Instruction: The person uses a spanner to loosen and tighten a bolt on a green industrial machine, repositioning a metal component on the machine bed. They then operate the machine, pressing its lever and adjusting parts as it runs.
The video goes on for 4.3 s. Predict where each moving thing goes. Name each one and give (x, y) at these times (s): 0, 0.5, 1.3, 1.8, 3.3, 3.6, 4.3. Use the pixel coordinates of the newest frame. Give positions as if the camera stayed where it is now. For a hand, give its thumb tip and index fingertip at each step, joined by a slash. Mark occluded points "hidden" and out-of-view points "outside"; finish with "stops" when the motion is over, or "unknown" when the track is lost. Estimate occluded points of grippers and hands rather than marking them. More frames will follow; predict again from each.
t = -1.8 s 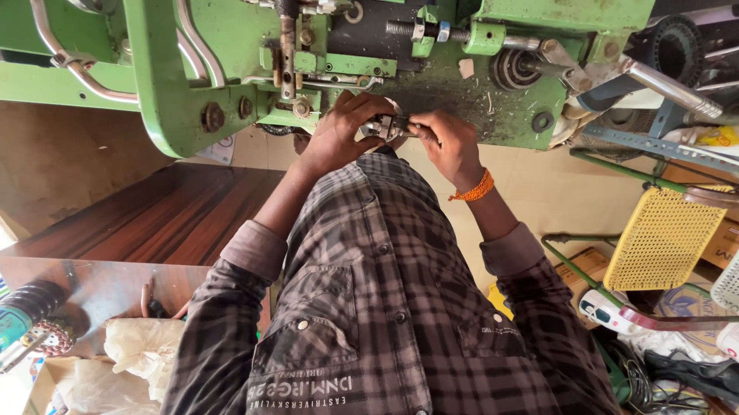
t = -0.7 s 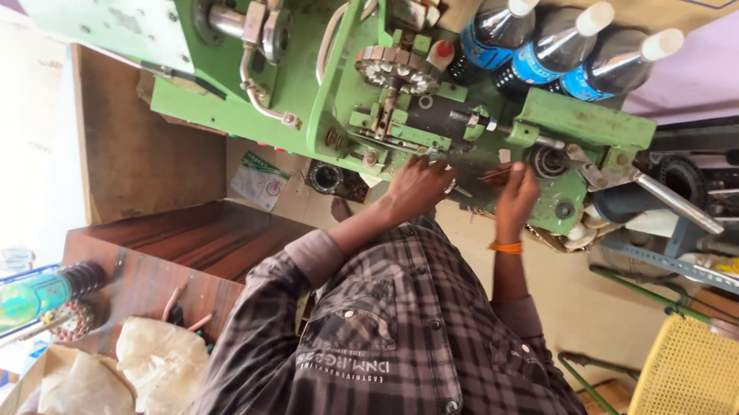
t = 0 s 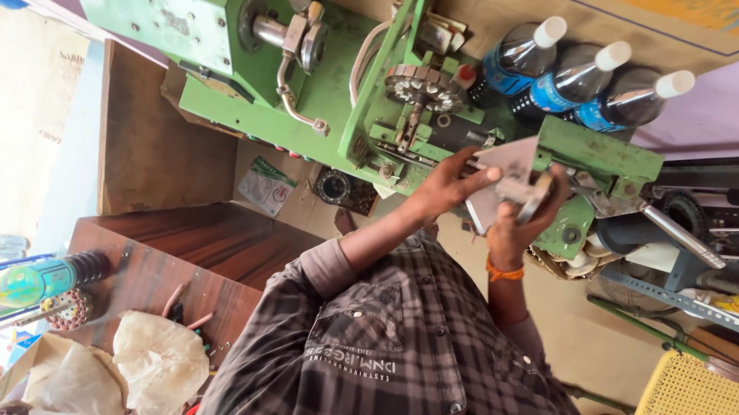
metal winding head with triangular plates and disc: (510, 184) (522, 112) (499, 107) (503, 114) outside outside (412, 30)
left hand: (501, 173)/(488, 146) (322, 78)/(329, 76) (402, 86)/(406, 73) (416, 91)/(414, 74) (267, 190)/(277, 191) (254, 187)/(266, 189) (256, 186)/(266, 188)
right hand: (503, 213)/(551, 169) (517, 122)/(577, 89) (495, 115)/(549, 83) (502, 121)/(551, 89) outside unknown

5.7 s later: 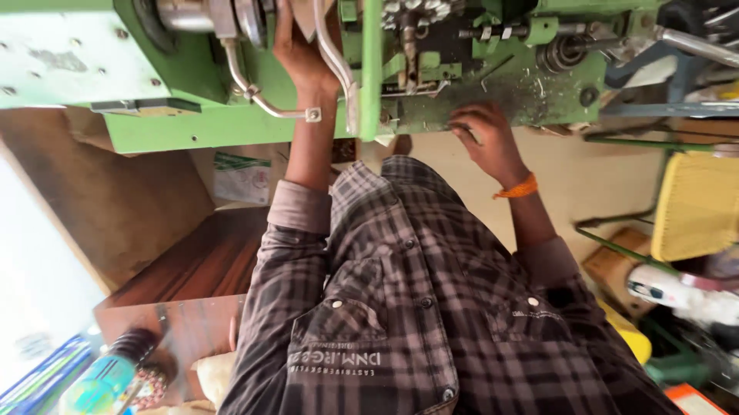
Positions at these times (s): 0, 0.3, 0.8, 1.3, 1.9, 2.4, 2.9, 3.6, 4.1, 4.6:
metal winding head with triangular plates and disc: (300, 14) outside outside outside outside outside outside outside outside outside
silver ring spanner: (416, 93) (416, 93) (400, 104) (404, 100) (434, 128) (413, 182) (387, 254) (457, 226) (582, 315) (417, 215)
left hand: (277, 3)/outside (266, 2)/outside outside unknown
right hand: (456, 128)/(455, 122) (424, 102)/(420, 91) (420, 115)/(417, 99) (418, 108)/(413, 87) (451, 153)/(441, 143) (418, 212)/(425, 165) (410, 232)/(415, 180) (481, 275)/(499, 247) (565, 270)/(570, 267) (403, 125)/(409, 80)

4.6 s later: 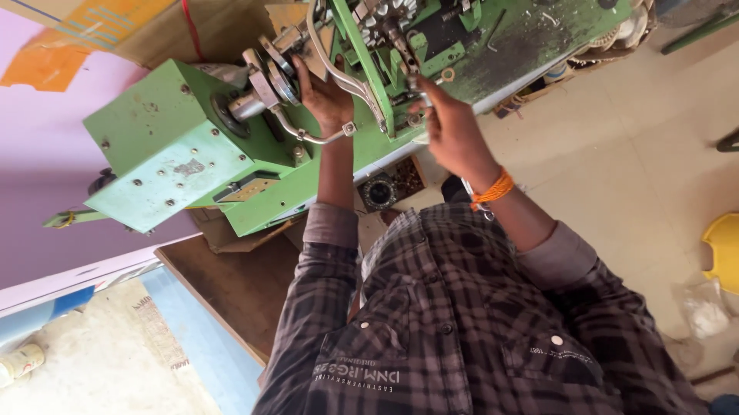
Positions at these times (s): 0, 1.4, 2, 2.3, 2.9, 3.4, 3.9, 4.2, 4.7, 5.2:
metal winding head with triangular plates and disc: (305, 52) (304, 53) (313, 56) (306, 57) (304, 47) (290, 40) (307, 62) (308, 67) (311, 72) (314, 72)
silver ring spanner: (439, 133) (453, 156) (523, 96) (489, 104) hidden hidden hidden hidden hidden hidden
left hand: (293, 61)/(293, 46) (325, 61)/(327, 56) (312, 75)/(316, 67) (300, 69)/(297, 59) (296, 57)/(298, 38) (322, 35)/(321, 21) (332, 64)/(332, 54) (330, 77)/(324, 65) (342, 91)/(331, 77) (367, 69)/(352, 65)
right hand: (430, 111)/(416, 74) (439, 162)/(445, 136) (522, 133)/(522, 120) (512, 119)/(509, 104) (422, 28)/(377, 20) (371, 18)/(367, 30) (374, 34)/(362, 44) outside/(474, 3) outside (408, 12)/outside

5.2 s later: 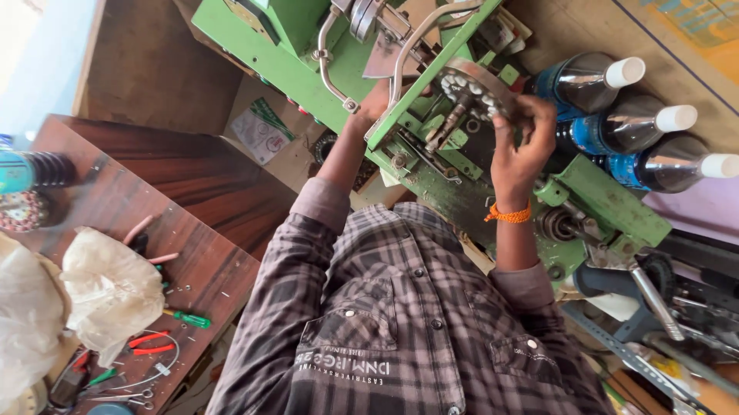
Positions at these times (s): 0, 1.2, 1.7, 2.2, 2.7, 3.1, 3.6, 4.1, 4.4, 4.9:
round slotted motor stator: (477, 90) (464, 78) (474, 82) (469, 79) (460, 73) (454, 72) (462, 84) stops
chrome lever handle: (654, 302) (654, 302) (654, 302) (654, 302) (654, 302) (654, 302) (654, 302) (654, 302) (566, 282) (563, 279)
left hand: (432, 91)/(432, 73) (462, 94)/(468, 105) (486, 100)/(479, 70) (489, 91)/(491, 50) (479, 86)/(485, 82) (436, 100)/(446, 68) (323, 83)/(344, 95) (357, 134)/(361, 146) (351, 156)/(354, 160) (452, 218)/(471, 213)
right hand: (492, 112)/(513, 96) (479, 93)/(497, 65) (510, 85)/(519, 57) (517, 79)/(512, 68) (506, 81)/(512, 64) (491, 82)/(497, 62) (522, 82)/(508, 79) (643, 265)/(644, 274) (594, 301)/(574, 309) (574, 303)/(545, 296)

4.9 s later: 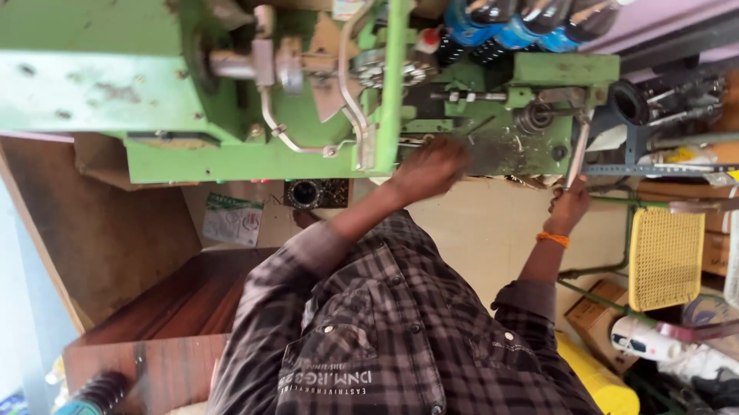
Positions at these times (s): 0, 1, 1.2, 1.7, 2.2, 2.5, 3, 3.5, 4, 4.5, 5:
silver ring spanner: (406, 141) (406, 141) (406, 141) hidden hidden hidden hidden hidden hidden hidden (429, 171)
chrome lever handle: (577, 156) (581, 156) (597, 155) (584, 156) (580, 156) (579, 157) (579, 155) (577, 161) stops
left hand: (454, 173)/(465, 158) (464, 89)/(491, 64) (470, 89)/(489, 67) (467, 106)/(488, 74) (464, 92)/(476, 63) (451, 88)/(445, 59) (455, 99)/(452, 76) (389, 208)/(394, 196) (356, 191)/(358, 179) (338, 202)/(338, 188) (345, 136)/(351, 123)
right hand: (588, 165)/(561, 176) (553, 171)/(559, 178) (573, 176)/(579, 175) (558, 170)/(561, 176) (563, 170)/(566, 178) (562, 172)/(557, 182) (568, 171)/(561, 183) (599, 175)/(602, 171) (528, 160)/(521, 161) (421, 154)/(418, 140) (443, 202)/(431, 179)

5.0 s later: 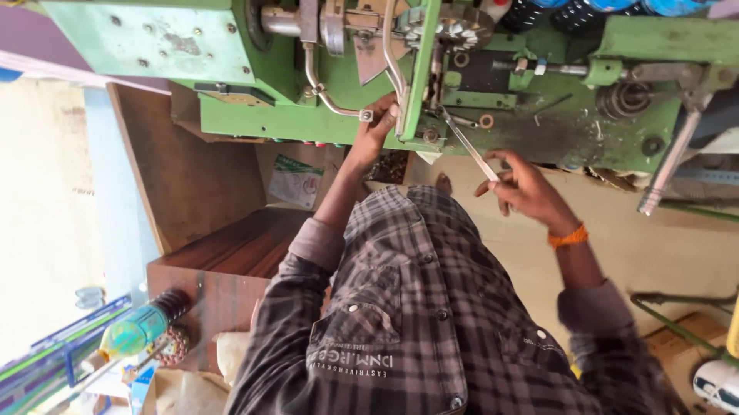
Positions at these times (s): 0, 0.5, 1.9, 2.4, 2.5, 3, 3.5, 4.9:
silver ring spanner: (471, 148) (437, 186) hidden (415, 91) (393, 102) (585, 140) (490, 113) hidden
left hand: (396, 106)/(405, 93) (415, 100)/(419, 96) (470, 135)/(467, 93) (473, 127)/(470, 84) (472, 127)/(469, 80) (436, 146)/(425, 91) (349, 139)/(351, 125) (455, 62)/(457, 60)
right hand: (492, 186)/(484, 161) (433, 220)/(442, 192) unknown

